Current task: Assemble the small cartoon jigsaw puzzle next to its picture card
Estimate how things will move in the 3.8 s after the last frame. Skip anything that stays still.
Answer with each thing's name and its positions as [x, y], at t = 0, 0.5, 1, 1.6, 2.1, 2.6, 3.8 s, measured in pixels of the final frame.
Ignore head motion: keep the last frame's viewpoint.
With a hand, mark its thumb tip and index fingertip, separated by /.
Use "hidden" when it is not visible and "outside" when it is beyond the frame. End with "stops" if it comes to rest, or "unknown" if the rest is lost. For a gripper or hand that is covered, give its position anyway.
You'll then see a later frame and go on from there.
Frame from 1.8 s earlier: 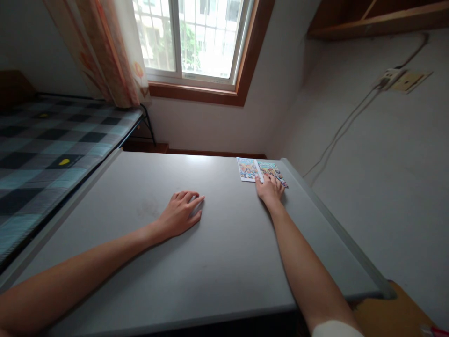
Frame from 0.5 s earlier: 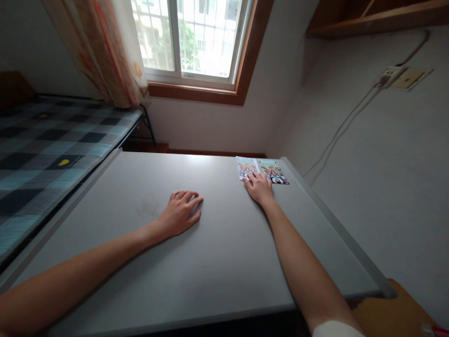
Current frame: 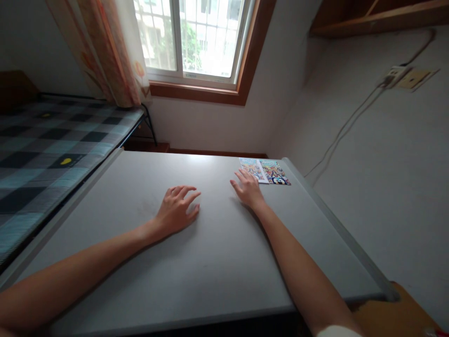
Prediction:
left hand: [197, 204]/[201, 194] [196, 204]/[197, 187] [196, 203]/[197, 187] [196, 203]/[197, 187] [196, 203]/[197, 187] [196, 203]/[197, 187] [169, 209]/[165, 215]
right hand: [232, 181]/[235, 173] [216, 195]/[221, 178] unknown

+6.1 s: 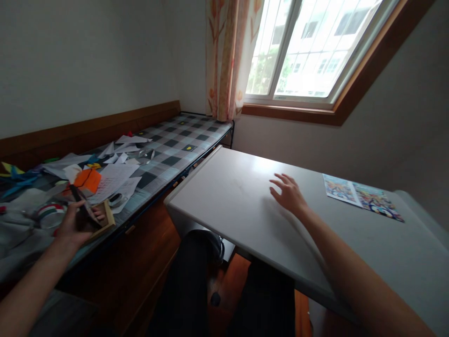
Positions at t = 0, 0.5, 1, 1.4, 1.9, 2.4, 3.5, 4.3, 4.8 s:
smartphone: [86, 208] [102, 234] [135, 230] [138, 223] [139, 222] [141, 223] [138, 224] [140, 221] [144, 219]
left hand: [90, 198]/[92, 207] [109, 229]/[110, 227] [124, 216]/[129, 220] [120, 211]/[127, 213] [120, 212]/[128, 211] [124, 212]/[130, 212] [126, 215]/[129, 212] [131, 216]/[133, 207] [133, 214]/[135, 207]
right hand: [271, 187]/[269, 181] [133, 273]/[128, 263] [123, 257]/[139, 234] [130, 246]/[144, 228] [133, 246]/[145, 226] [139, 228]/[145, 227] [132, 242]/[143, 230] [163, 240]/[168, 246] [180, 248]/[185, 248]

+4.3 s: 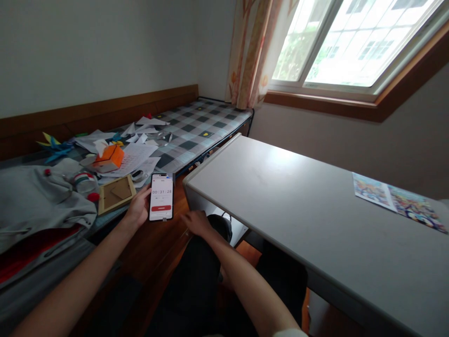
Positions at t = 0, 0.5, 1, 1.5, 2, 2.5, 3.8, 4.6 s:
right hand: [180, 217]/[184, 223] [194, 227]/[198, 228] [195, 227]/[198, 229] [195, 227]/[198, 228] [195, 226]/[198, 229] [192, 224]/[192, 226] [172, 207]/[168, 193] [170, 207]/[167, 193]

